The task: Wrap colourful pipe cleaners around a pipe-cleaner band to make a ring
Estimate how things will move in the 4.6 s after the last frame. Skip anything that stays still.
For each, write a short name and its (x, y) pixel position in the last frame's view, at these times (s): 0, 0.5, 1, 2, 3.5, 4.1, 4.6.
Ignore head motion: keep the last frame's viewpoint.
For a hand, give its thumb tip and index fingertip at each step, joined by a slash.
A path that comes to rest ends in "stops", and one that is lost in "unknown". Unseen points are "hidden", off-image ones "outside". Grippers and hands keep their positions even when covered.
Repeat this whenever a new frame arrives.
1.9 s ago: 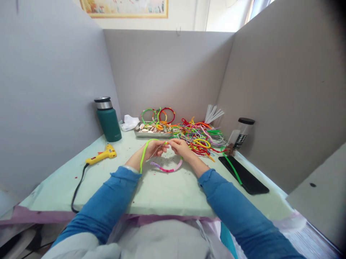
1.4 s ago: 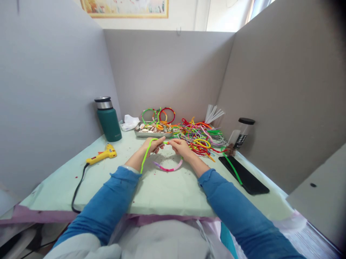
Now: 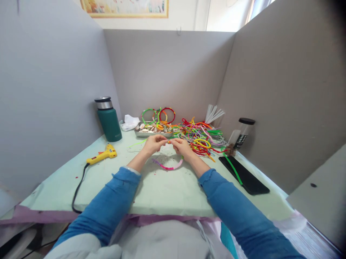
lime green pipe cleaner: (147, 142) (145, 146) (145, 146) (155, 157) stops
left hand: (168, 141)/(166, 141) (167, 142)/(167, 143) (167, 143)/(168, 142) (168, 143)/(166, 146) (169, 145)/(166, 149) stops

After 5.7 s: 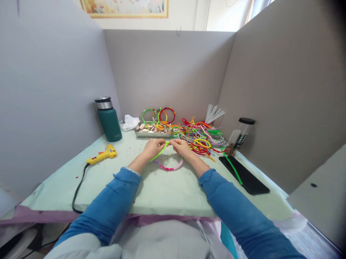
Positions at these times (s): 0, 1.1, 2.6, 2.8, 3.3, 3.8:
lime green pipe cleaner: (157, 155) (149, 148) (147, 144) (152, 137) (146, 138) (148, 142)
left hand: (167, 144)/(167, 147) (168, 142)/(169, 148) (166, 136)/(168, 143) (164, 134)/(167, 142) (167, 141)/(166, 145) (166, 138)/(166, 145)

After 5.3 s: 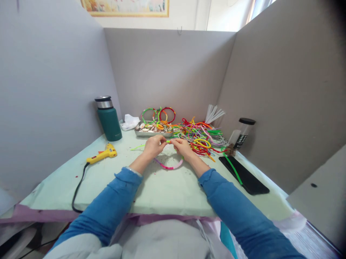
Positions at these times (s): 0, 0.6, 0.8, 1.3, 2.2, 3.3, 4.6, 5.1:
lime green pipe cleaner: (145, 147) (145, 148) (145, 149) (145, 150) (154, 156) (154, 160) stops
left hand: (167, 143)/(166, 142) (167, 142)/(166, 142) (167, 142)/(167, 143) (167, 143)/(167, 144) (168, 143)/(166, 145) (168, 145)/(166, 147) stops

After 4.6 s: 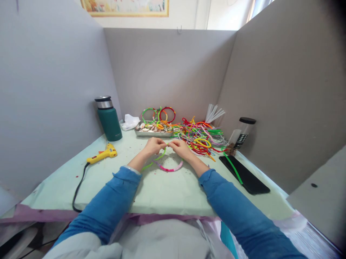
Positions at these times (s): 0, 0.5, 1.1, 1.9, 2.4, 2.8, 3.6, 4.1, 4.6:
lime green pipe cleaner: (154, 161) (154, 162) (154, 162) (156, 158) (157, 155) (157, 155) (144, 140) stops

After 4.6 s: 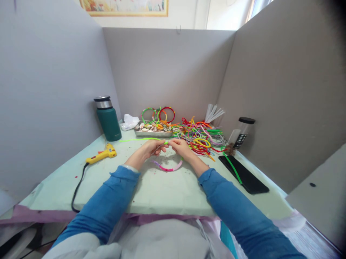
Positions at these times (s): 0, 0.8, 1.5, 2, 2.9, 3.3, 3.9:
lime green pipe cleaner: (145, 139) (148, 134) (150, 141) (144, 150) (148, 152) (152, 153) (152, 158)
left hand: (166, 140)/(168, 147) (167, 138)/(166, 140) (166, 142)/(166, 140) (165, 142)/(165, 143) (169, 144)/(166, 147) stops

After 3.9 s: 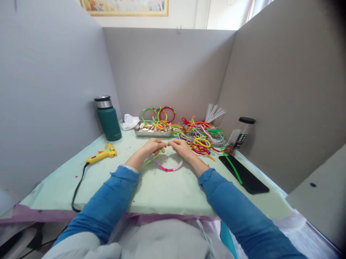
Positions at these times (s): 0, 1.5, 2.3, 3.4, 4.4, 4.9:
lime green pipe cleaner: (152, 158) (155, 157) (153, 155) (149, 135) stops
left hand: (168, 145)/(166, 148) (166, 145)/(166, 149) (168, 143)/(166, 144) (168, 142)/(164, 149) (166, 140)/(163, 146) (165, 143)/(166, 140)

